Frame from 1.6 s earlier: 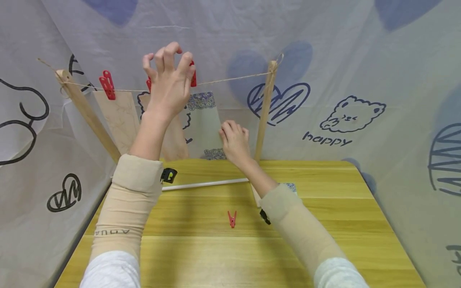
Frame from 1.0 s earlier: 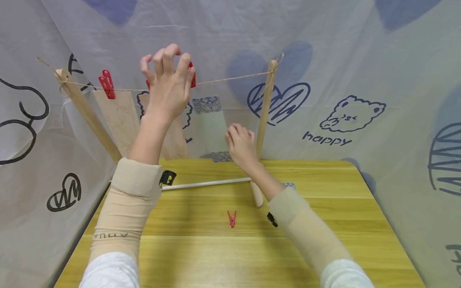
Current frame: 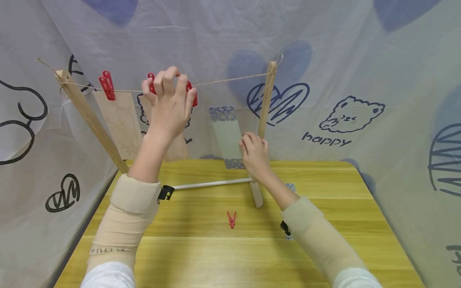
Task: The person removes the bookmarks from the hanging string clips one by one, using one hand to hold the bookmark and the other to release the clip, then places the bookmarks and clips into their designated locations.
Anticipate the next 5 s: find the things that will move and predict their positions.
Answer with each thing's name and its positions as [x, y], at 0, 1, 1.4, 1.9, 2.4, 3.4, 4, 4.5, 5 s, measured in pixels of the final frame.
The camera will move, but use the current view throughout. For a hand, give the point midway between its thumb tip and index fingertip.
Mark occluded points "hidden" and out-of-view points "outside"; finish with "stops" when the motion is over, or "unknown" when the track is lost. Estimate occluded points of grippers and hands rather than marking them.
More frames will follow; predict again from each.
pale green bookmark with blue patterned ends: [229, 138] [243, 145] [250, 149] [257, 155] [263, 161] [277, 172] [287, 180] [294, 188] [300, 195]
red plastic clothespin: [192, 94] [192, 115] [193, 127] [190, 142] [195, 156] [202, 186] hidden hidden hidden
left hand: [190, 89] [194, 114] [196, 125] [193, 139] [197, 151] [202, 176] [207, 186] [211, 194] [213, 201]
right hand: [238, 143] [251, 150] [257, 155] [264, 160] [269, 165] [282, 175] [290, 182] [298, 188] [303, 192]

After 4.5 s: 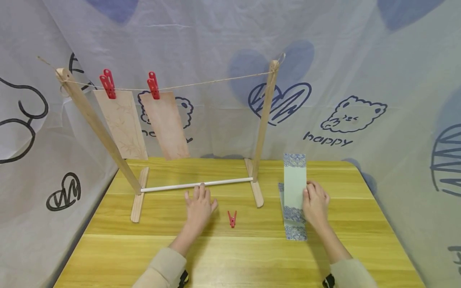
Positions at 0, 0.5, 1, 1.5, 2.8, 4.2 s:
pale green bookmark with blue patterned ends: [295, 188] [301, 195] [301, 203] [301, 208] [296, 210] [293, 211]
left hand: [211, 194] [214, 201] [214, 203] [214, 204] [218, 207] [219, 209]
right hand: [299, 188] [304, 192] [304, 196] [304, 201] [300, 203] [299, 203]

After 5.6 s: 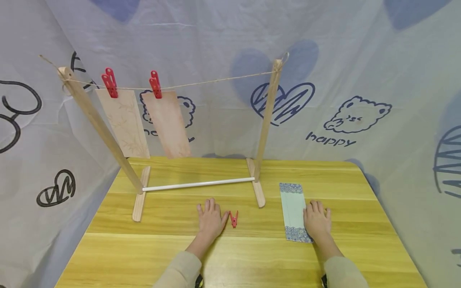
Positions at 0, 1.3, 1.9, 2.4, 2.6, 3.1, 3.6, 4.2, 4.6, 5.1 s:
left hand: [222, 207] [218, 194] [212, 183] [209, 175] [206, 171] [193, 159] [180, 147] [166, 127] [157, 115] [151, 101]
right hand: [300, 204] [298, 194] [294, 187] [288, 181] [286, 180] [276, 174] [263, 165] [248, 155] [238, 150] [224, 145]

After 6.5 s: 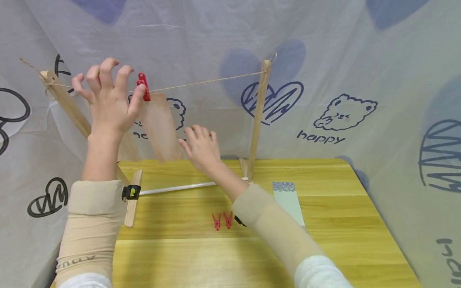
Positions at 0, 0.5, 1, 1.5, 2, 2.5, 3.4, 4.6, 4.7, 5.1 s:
pinkish beige paper bookmark: [159, 128] [159, 128] [159, 128] [158, 127] [156, 130] [156, 130] [159, 128] [173, 130] [175, 131] [181, 135]
red plastic clothespin: [143, 86] [143, 86] [143, 86] [143, 85] [142, 86] [142, 86] [140, 82] stops
right hand: [183, 136] [178, 131] [175, 133] [173, 132] [173, 135] [173, 135] [176, 133] [189, 134] [191, 135] [196, 138]

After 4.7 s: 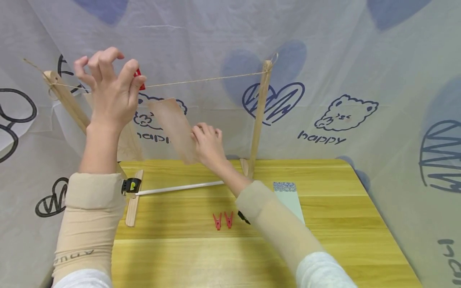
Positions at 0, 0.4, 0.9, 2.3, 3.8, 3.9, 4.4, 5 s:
pinkish beige paper bookmark: [176, 131] [183, 135] [197, 138] [220, 149] [246, 162] [247, 164] [254, 171] [267, 176]
red plastic clothespin: [140, 79] [140, 83] [142, 95] [154, 134] [173, 167] [173, 170] [178, 183] [183, 192]
left hand: [142, 77] [142, 82] [148, 97] [160, 132] [177, 162] [178, 164] [183, 178] [188, 186]
right hand: [193, 135] [198, 139] [211, 142] [231, 153] [255, 164] [257, 165] [263, 172] [274, 177]

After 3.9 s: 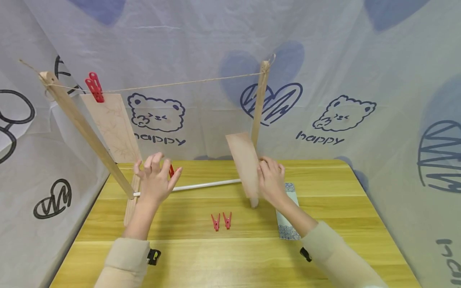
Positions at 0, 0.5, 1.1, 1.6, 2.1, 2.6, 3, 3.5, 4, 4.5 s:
pinkish beige paper bookmark: [246, 165] [253, 172] [265, 177] [277, 182] [285, 190] [294, 197] [298, 203] [298, 208] stops
red plastic clothespin: [171, 171] [176, 185] [181, 193] [186, 200] [190, 208] [193, 213] [196, 217] [198, 219] hidden hidden
left hand: [176, 166] [181, 179] [186, 187] [190, 193] [195, 199] [198, 204] [200, 207] [202, 209] stops
right hand: [255, 166] [261, 173] [273, 178] [283, 183] [291, 189] [298, 195] [301, 199] stops

